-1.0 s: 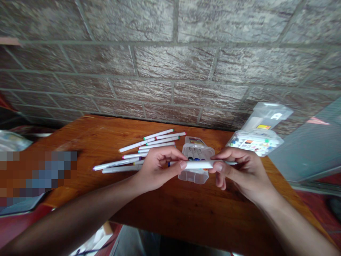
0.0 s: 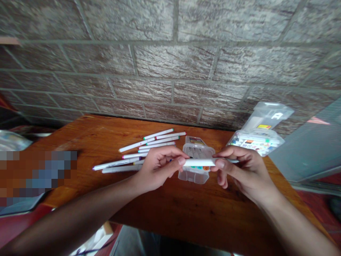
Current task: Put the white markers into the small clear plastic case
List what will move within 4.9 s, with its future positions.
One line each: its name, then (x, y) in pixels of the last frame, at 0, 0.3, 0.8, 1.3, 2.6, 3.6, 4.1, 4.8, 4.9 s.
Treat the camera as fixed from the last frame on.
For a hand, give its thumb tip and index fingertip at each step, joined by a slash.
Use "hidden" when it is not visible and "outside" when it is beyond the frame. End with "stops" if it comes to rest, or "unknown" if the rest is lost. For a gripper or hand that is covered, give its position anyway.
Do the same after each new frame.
left hand: (188, 160)/(189, 161) (190, 167)/(192, 159) (188, 162)/(194, 157) (188, 168)/(197, 158) (184, 167)/(195, 155) (181, 170)/(195, 157) (179, 170)/(195, 157) (187, 164)/(195, 156) (187, 164)/(194, 157)
right hand: (215, 162)/(216, 162) (217, 159)/(219, 160) (218, 156)/(221, 159) (219, 156)/(220, 158) (220, 155)/(222, 158) (221, 154)/(222, 159) (221, 154)/(222, 158) (220, 156)/(221, 160) (219, 158)/(218, 155)

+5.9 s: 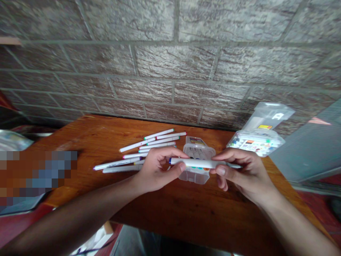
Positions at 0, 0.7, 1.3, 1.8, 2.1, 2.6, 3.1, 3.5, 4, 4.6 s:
left hand: (187, 164)/(189, 161) (188, 164)/(189, 161) (188, 165)/(193, 160) (183, 166)/(193, 156) (181, 164)/(192, 155) (180, 165)/(193, 156) (180, 165)/(193, 155) (179, 165)/(194, 156) (180, 165)/(193, 155) (176, 166)/(193, 157)
right hand: (215, 168)/(212, 161) (215, 168)/(212, 162) (218, 162)/(215, 158) (219, 160)/(218, 157) (220, 160)/(217, 157) stops

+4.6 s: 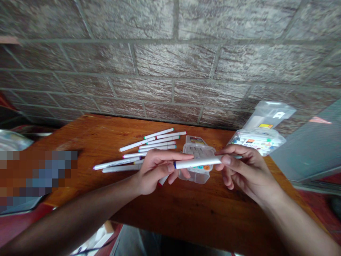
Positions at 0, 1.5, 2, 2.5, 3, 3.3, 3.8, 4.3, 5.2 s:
left hand: (176, 166)/(193, 156) (185, 164)/(193, 156) (189, 164)/(192, 160) (190, 166)/(191, 163) (190, 164)/(191, 161) (190, 167)/(191, 163) (190, 159)/(189, 162) (190, 166)/(189, 163) (189, 164)/(189, 163)
right hand: (222, 158)/(220, 158) (222, 159)/(225, 167) (221, 166)/(216, 159) (220, 169)/(215, 162) (220, 166)/(215, 161) (219, 168)/(214, 162) stops

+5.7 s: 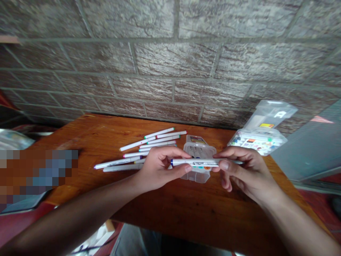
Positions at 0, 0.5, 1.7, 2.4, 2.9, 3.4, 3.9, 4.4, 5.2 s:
left hand: (192, 168)/(192, 160) (190, 162)/(192, 160) (193, 172)/(197, 162) (183, 169)/(195, 157) (183, 169)/(196, 156) (182, 169)/(197, 156) (182, 169)/(197, 157) (182, 168)/(194, 157) (182, 162)/(190, 153)
right hand: (219, 162)/(215, 158) (219, 163)/(215, 159) (222, 158)/(219, 156) (224, 156)/(222, 157) (224, 156)/(222, 156) (225, 155)/(222, 156) (225, 155)/(222, 156) (224, 156)/(222, 156) (225, 158)/(220, 151)

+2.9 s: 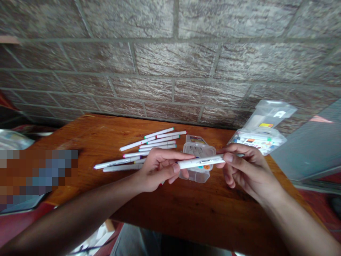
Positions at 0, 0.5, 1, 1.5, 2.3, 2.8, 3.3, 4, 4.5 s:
white marker with blue end: (209, 161) (209, 161) (209, 161) (209, 160) (207, 157) (207, 157) (207, 157) stops
left hand: (183, 169)/(195, 156) (181, 169)/(196, 156) (181, 168)/(196, 157) (181, 168)/(194, 157) (181, 162)/(189, 153) (181, 161)/(188, 153) (181, 161)/(188, 153) (180, 158)/(187, 152) (179, 156)/(187, 150)
right hand: (223, 156)/(221, 156) (224, 155)/(222, 156) (224, 155)/(221, 155) (224, 156)/(222, 156) (224, 158)/(219, 151) stops

